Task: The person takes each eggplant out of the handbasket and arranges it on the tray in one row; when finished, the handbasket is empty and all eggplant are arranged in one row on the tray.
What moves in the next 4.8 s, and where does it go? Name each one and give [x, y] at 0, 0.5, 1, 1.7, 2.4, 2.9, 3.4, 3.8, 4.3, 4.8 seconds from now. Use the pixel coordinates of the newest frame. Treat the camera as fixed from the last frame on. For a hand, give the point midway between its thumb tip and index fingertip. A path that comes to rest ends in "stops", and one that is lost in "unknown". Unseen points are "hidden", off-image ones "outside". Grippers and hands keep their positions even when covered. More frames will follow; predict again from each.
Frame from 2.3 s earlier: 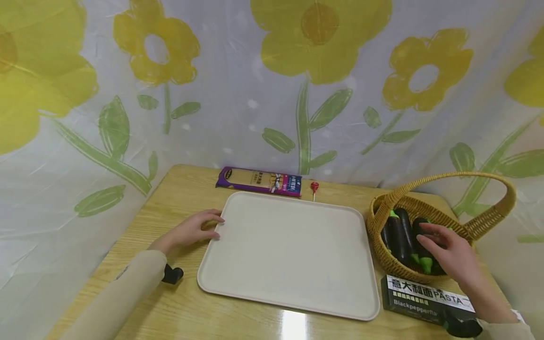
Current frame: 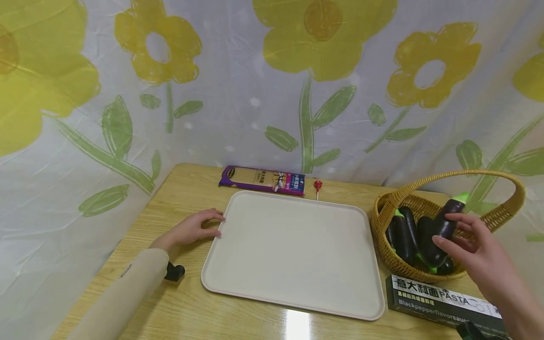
dark purple eggplant with green stem: [442, 232] [383, 236] [313, 239] [256, 235] [249, 233] stops
right hand: [428, 223] [376, 227] [302, 231] [245, 228] [239, 229] [241, 229] [240, 228] [242, 229] [250, 231] [283, 251]

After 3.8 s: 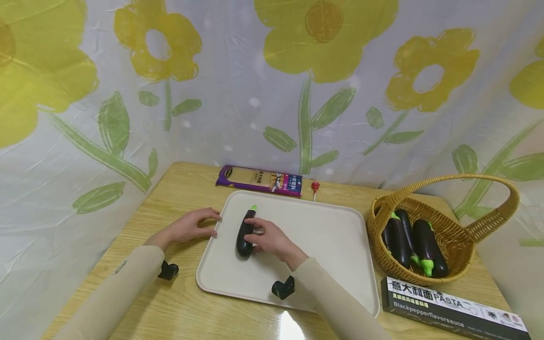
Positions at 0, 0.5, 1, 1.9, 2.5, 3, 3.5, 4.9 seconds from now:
dark purple eggplant with green stem: [423, 246] [423, 246] [423, 246] [423, 246] [423, 246] [423, 246] [425, 242] [414, 232]
right hand: [239, 229] [247, 232] [279, 252] [358, 244] [407, 220] [417, 216] [411, 226] [397, 219]

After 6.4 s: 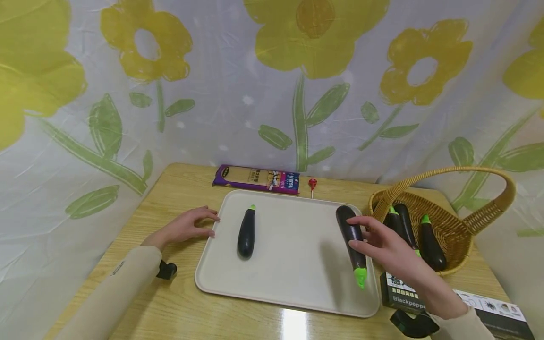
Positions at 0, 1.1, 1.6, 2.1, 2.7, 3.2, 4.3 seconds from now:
dark purple eggplant with green stem: [353, 242] [271, 234] [265, 229] stops
right hand: [341, 231] [261, 223] [255, 219] [254, 221] [257, 226] [255, 227] [275, 257]

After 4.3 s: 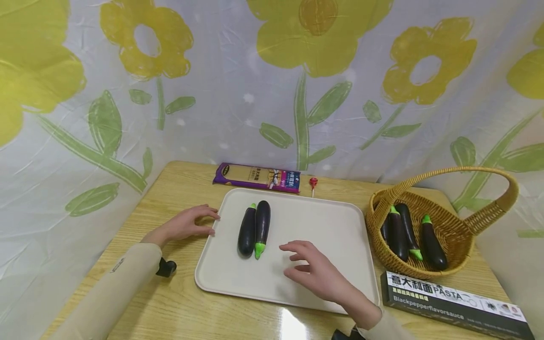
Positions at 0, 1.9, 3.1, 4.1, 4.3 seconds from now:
dark purple eggplant with green stem: [432, 246] [432, 246] [430, 241] [417, 258] [407, 264]
right hand: [275, 256] [422, 216] [411, 228] [402, 244] [393, 249]

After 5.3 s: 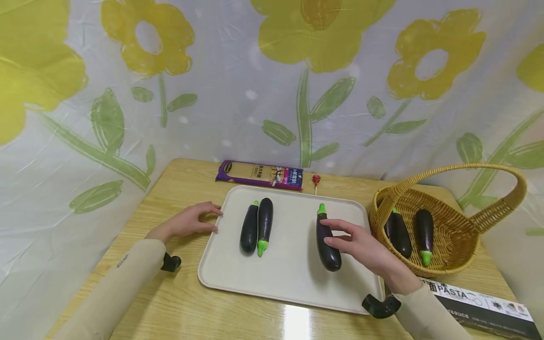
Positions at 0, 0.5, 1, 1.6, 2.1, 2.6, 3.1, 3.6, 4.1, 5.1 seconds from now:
dark purple eggplant with green stem: [327, 240] [294, 231] [289, 228] [284, 227] stops
right hand: [315, 230] [282, 224] [277, 222] [275, 225] [273, 225] [274, 226] [275, 227] [279, 229] [276, 232] [278, 233]

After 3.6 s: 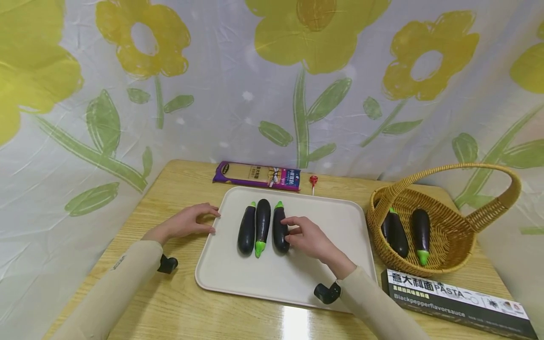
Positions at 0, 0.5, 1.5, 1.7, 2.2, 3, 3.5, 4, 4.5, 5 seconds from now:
right hand: [276, 230] [273, 233] [276, 234] [283, 238] [335, 237] [416, 203] [408, 218] [403, 217] stops

